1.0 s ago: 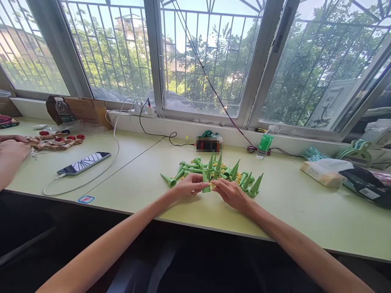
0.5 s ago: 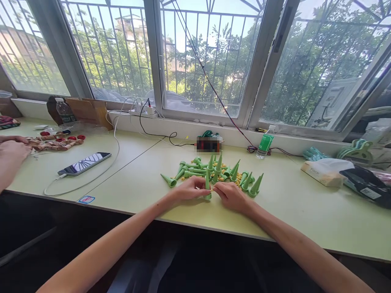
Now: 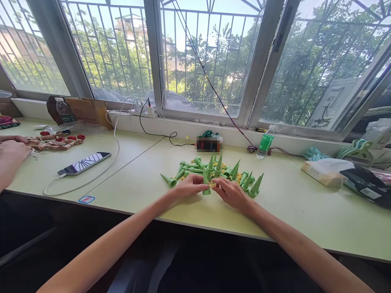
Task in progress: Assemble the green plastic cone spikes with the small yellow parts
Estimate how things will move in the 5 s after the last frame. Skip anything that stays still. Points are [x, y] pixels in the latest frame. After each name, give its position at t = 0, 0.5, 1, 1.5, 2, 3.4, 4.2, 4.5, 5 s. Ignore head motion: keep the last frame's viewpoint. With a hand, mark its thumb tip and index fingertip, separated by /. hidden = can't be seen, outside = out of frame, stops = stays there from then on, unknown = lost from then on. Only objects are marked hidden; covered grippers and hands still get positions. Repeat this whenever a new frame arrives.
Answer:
right hand: [214, 188]/[212, 184] [214, 189]/[211, 188] [214, 189]/[212, 191] [213, 190]/[210, 186] [214, 190]/[211, 190] [214, 190]/[210, 186] [213, 188]/[215, 194] stops

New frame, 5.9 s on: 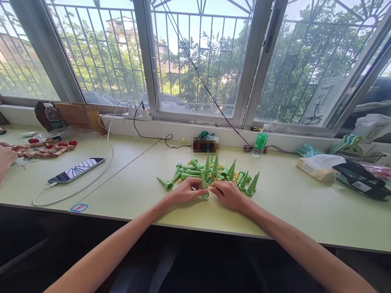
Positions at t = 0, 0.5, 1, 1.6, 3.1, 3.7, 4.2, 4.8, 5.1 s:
right hand: [211, 188]/[212, 192] [210, 189]/[213, 194] [211, 189]/[218, 197] [210, 188]/[208, 183] [213, 190]/[211, 195] [210, 189]/[208, 186] [211, 190]/[208, 187] stops

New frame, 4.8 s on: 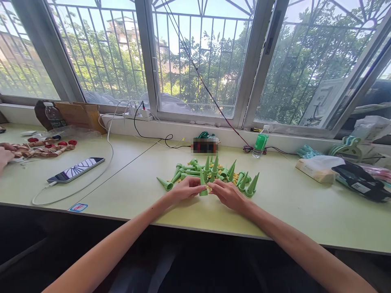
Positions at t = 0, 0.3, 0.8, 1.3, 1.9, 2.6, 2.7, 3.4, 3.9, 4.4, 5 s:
right hand: [211, 191]/[207, 187] [211, 191]/[208, 190] [210, 190]/[211, 195] [209, 191]/[208, 188] [210, 191]/[208, 191] [210, 190]/[210, 192] [210, 190]/[209, 189] [211, 191]/[207, 187] [211, 191]/[213, 197] [210, 189]/[207, 184] [210, 190]/[207, 186]

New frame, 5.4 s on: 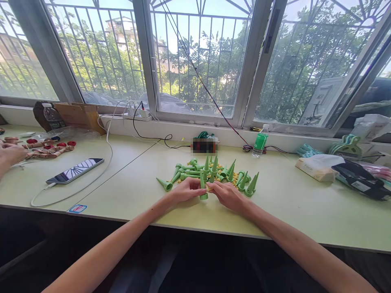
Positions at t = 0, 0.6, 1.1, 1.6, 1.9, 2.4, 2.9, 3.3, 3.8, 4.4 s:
left hand: [209, 192]/[204, 195] [208, 193]/[204, 196] [206, 185]/[202, 192] [206, 186]/[198, 193] [206, 187]/[202, 193] [208, 189]/[203, 194] [209, 194]/[202, 197] [209, 196]/[205, 198] [209, 194]/[206, 196] [209, 194]/[212, 192]
right hand: [211, 190]/[207, 187] [211, 192]/[213, 196] [210, 191]/[206, 187] [212, 191]/[205, 186] [212, 192]/[205, 186] [211, 192]/[205, 187] [213, 192]/[211, 196] [211, 191]/[216, 199] stops

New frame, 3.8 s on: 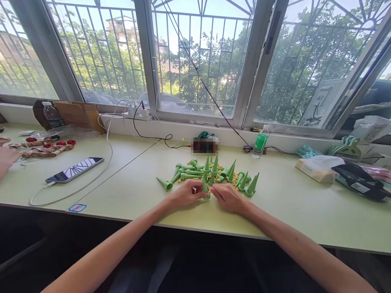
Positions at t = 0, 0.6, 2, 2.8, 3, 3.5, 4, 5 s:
green plastic cone spike: [206, 190] [206, 190] [206, 188] [206, 187] [208, 183] [222, 178] [217, 176] [218, 179]
left hand: [209, 194]/[206, 196] [209, 194]/[212, 192] [209, 195]/[206, 197] [209, 191]/[209, 192] [213, 189]/[210, 189] [222, 181]/[218, 183] [221, 183]/[212, 185] [221, 186]/[211, 188]
right hand: [211, 189]/[217, 198] [212, 189]/[217, 199] [210, 189]/[216, 197] [212, 190]/[213, 195] [214, 186]/[216, 192] [223, 174]/[226, 184] [221, 177]/[226, 187] [220, 179]/[224, 189]

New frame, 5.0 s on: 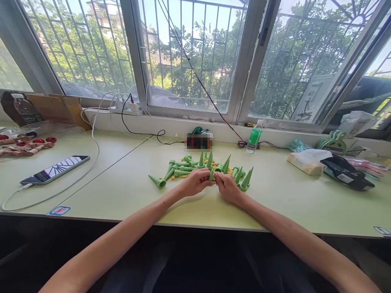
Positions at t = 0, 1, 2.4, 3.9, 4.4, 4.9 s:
green plastic cone spike: [212, 175] [211, 173] [190, 181] [193, 179] [194, 176] [193, 175]
left hand: [216, 182]/[206, 185] [213, 181]/[210, 186] [196, 180]/[187, 184] [196, 173]/[190, 179] [199, 182]/[196, 175] [198, 180]/[198, 179]
right hand: [215, 175]/[219, 185] [209, 184]/[215, 190] [215, 178]/[218, 187] [208, 185]/[207, 188] [207, 184]/[204, 182] [207, 181]/[205, 181]

